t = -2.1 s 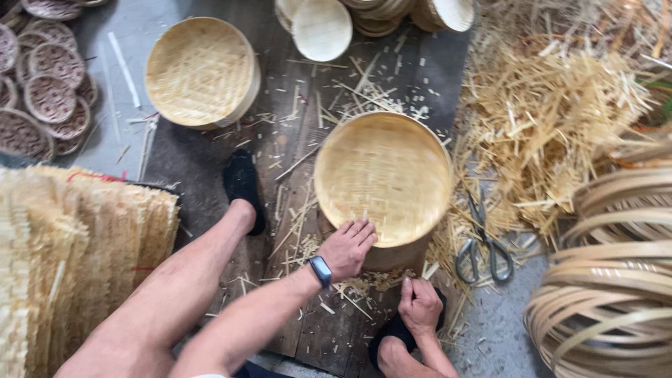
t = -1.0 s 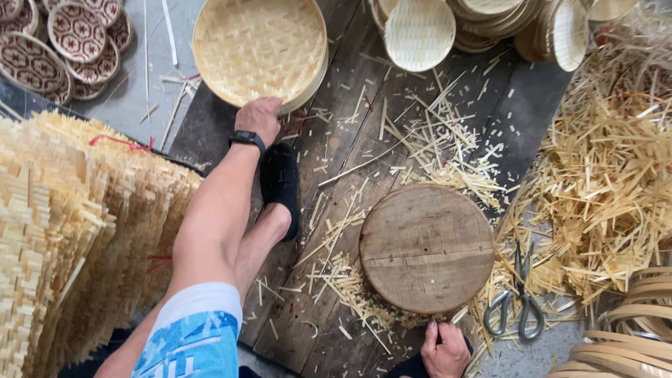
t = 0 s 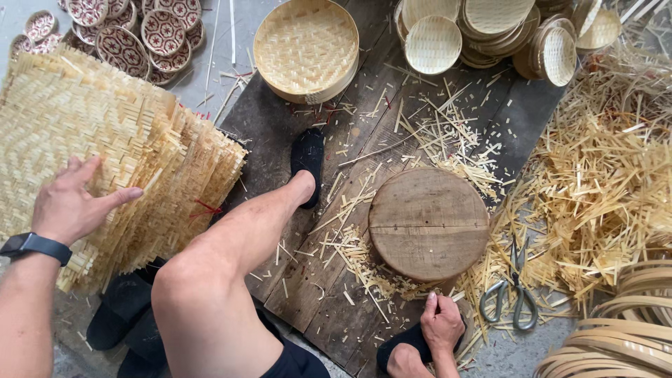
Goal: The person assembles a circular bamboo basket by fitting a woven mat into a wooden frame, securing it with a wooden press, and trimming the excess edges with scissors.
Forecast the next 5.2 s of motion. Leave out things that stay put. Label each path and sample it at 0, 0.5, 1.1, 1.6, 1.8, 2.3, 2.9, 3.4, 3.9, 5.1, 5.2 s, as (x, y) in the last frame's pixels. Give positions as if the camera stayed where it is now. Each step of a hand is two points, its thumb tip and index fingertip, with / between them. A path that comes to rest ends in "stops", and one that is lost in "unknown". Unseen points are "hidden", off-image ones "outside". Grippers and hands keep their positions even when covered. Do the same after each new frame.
woven bamboo mat: (68, 147) (55, 143) (70, 153) (314, 69) (439, 190) (430, 229) (454, 233) (435, 223) (416, 217) (433, 230) (433, 230)
left hand: (138, 197)/(92, 156) (97, 177)/(103, 176) (171, 189)/(127, 151) (267, 177)/(272, 138) (388, 255)/(411, 245) (379, 204)/(370, 192) (411, 232)/(406, 231) (383, 203)/(375, 194) (379, 199)/(366, 183) (400, 185)/(381, 159) (410, 187)/(390, 158)
right hand: (432, 294)/(434, 302) (430, 293)/(432, 304) (432, 295)/(435, 302) (439, 290)/(436, 287) (505, 290)/(478, 268) (471, 270)/(477, 265) (417, 258)/(436, 232) (416, 255)/(434, 231) (642, 348)/outside outside outside

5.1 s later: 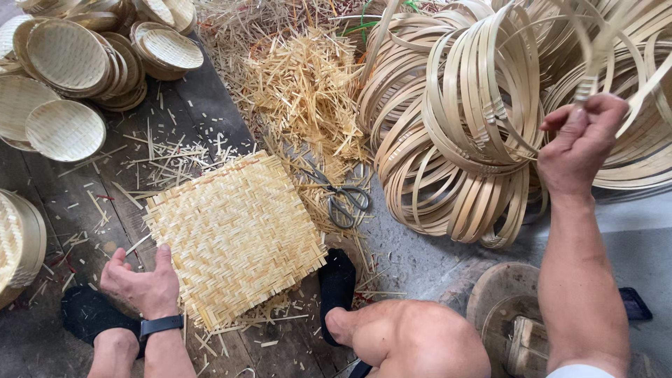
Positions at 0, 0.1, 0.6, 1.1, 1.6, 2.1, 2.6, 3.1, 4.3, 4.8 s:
bamboo hoop: (588, 73) (589, 74) (240, 192) (253, 220) (223, 221) (233, 229) (236, 231) (236, 231) (237, 237) (240, 236)
left hand: (163, 248)/(120, 254) (162, 244)/(118, 248) (139, 219)/(165, 214) (154, 234)/(169, 251) (148, 256)/(154, 255) (184, 263)/(174, 262) (184, 265)/(175, 263) (187, 265)/(181, 263) (213, 186)/(215, 185) (214, 186)/(215, 182)
right hand: (583, 109)/(579, 107) (586, 107)/(580, 103) (304, 232)/(299, 199) (298, 139)/(303, 163) (284, 190)/(283, 183) (283, 203)/(284, 193) (285, 205)/(285, 197) (286, 204)/(285, 195) (242, 302)/(221, 272) (222, 228)/(217, 209)

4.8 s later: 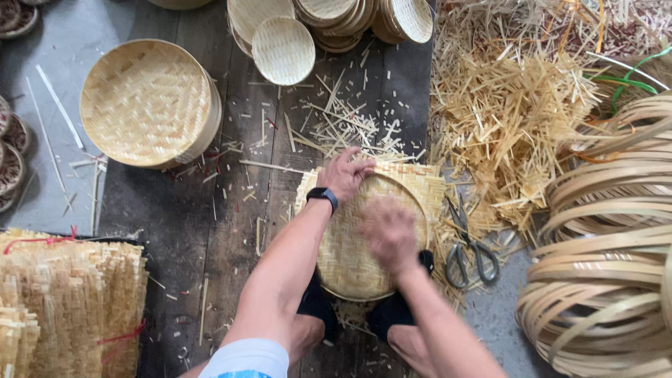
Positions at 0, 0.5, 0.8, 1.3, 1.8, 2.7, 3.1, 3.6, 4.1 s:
woven bamboo mat: (368, 231) (363, 238) (362, 240) (364, 247) (364, 243) (363, 247) (363, 247) (370, 222) (373, 252)
bamboo hoop: (365, 235) (364, 239) (363, 240) (365, 247) (366, 242) (363, 249) (363, 249) (369, 225) (373, 249)
left hand: (371, 171)/(372, 164) (378, 171)/(362, 182) (377, 172)/(359, 183) (360, 161)/(356, 163) (327, 182)/(323, 196) (287, 223)/(277, 220) (283, 214)/(282, 220) (270, 207)/(293, 208) (324, 223)/(303, 213)
right hand: (362, 226)/(368, 205) (398, 176)/(394, 181) (416, 192)/(410, 210) (373, 173)/(379, 172) (357, 170)/(366, 173) (373, 283)/(368, 267) (446, 263)/(451, 253) (472, 222)/(442, 219) (428, 235)/(441, 220)

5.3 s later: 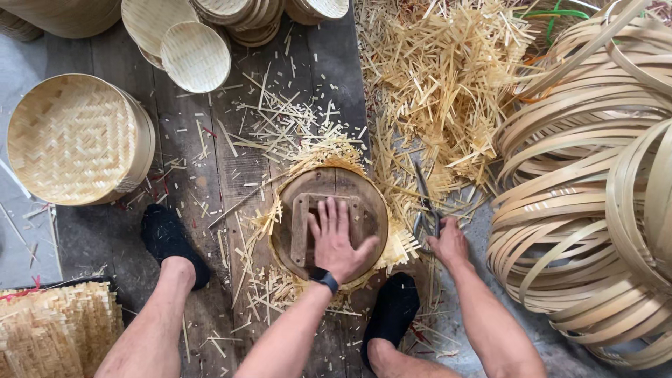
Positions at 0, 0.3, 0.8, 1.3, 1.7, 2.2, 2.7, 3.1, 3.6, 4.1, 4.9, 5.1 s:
metal scissors: (428, 208) (428, 235) (390, 207) (395, 210) (384, 203) (387, 207) (391, 203) (385, 198) (384, 199) (386, 204) (397, 212) (398, 214)
left hand: (371, 240)/(340, 200) (358, 248)/(343, 200) (356, 247)/(342, 198) (342, 258)/(349, 210) (368, 218)/(320, 199) (366, 242)/(329, 207) (361, 258)/(340, 211) (350, 265)/(344, 214) (371, 215)/(316, 192) (369, 239)/(332, 193) (358, 265)/(357, 208) (349, 272)/(353, 216)
right hand: (428, 239)/(446, 220) (428, 254)/(432, 245) (405, 216)/(416, 215) (408, 212)/(416, 213) (394, 213)/(408, 203) (404, 211)/(411, 205) (407, 208)/(414, 205) (398, 202)/(408, 200) (393, 208)/(411, 200) (408, 209)/(412, 202) (403, 211)/(415, 199) (412, 196)/(414, 198)

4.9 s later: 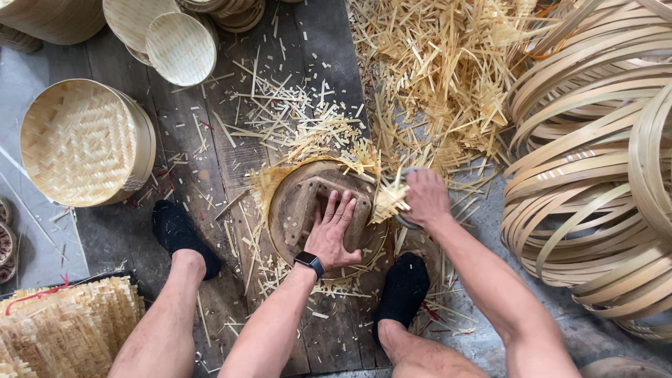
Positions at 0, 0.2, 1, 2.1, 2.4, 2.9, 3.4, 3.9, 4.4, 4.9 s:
woven bamboo mat: (326, 217) (322, 216) (319, 218) (321, 218) (317, 221) (313, 223) (314, 222) (317, 221) (311, 221) (317, 225)
bamboo hoop: (326, 217) (322, 216) (319, 218) (321, 218) (317, 221) (313, 223) (314, 222) (317, 221) (311, 221) (317, 225)
round wooden press block: (327, 216) (322, 215) (319, 215) (322, 217) (318, 220) (314, 221) (315, 221) (321, 223) (321, 223) (316, 225)
metal scissors: (399, 197) (402, 199) (386, 189) (382, 184) (382, 185) (377, 186) (433, 147) (442, 180) stops
left hand: (358, 254)/(353, 197) (350, 261)/(351, 205) (368, 231)/(332, 197) (349, 263)/(341, 213) (329, 273)/(338, 223) (312, 273)/(338, 230) (317, 270)/(339, 231) (357, 168)/(349, 161) (362, 183)/(352, 176) (282, 183)/(278, 181)
right hand: (406, 196)/(419, 183) (416, 179)/(417, 181) (411, 204)/(416, 184) (401, 186)/(406, 182) (412, 185)/(413, 182) (399, 201)/(411, 197) (433, 153)/(443, 156) (377, 217)/(382, 213) (370, 216)/(374, 217) (370, 241)/(376, 239)

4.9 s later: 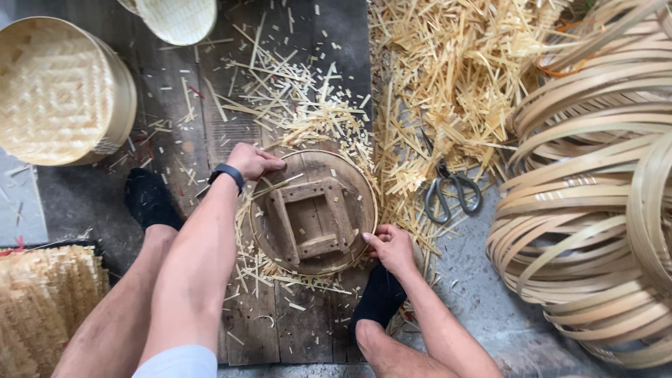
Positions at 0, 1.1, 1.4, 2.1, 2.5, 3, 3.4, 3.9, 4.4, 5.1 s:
woven bamboo mat: (313, 213) (317, 197) (317, 197) (316, 185) (240, 162) (301, 192) (301, 193) (262, 184) (31, 92) (29, 93)
bamboo hoop: (313, 213) (317, 197) (317, 197) (319, 187) (240, 162) (301, 192) (301, 193) (262, 184) (31, 92) (29, 93)
round wooden press block: (313, 213) (316, 199) (314, 199) (310, 222) (357, 247) (320, 253) (287, 258) stops
left hand: (281, 165)/(276, 163) (300, 252)/(293, 249) (300, 251)/(289, 249) (294, 239)/(286, 199) (155, 168)/(166, 150) (234, 152)/(236, 155) (353, 252)/(357, 224) (219, 226)/(221, 218) (104, 146)/(108, 135) (81, 168)/(39, 139)
right hand: (366, 235)/(371, 233) (374, 225)/(378, 223) (373, 224)/(377, 222) (353, 191)/(338, 176) (412, 228)/(392, 205) (387, 238)/(371, 238) (369, 253)/(373, 260) (375, 249)/(381, 253) (376, 244)/(380, 239) (380, 245)/(385, 244)

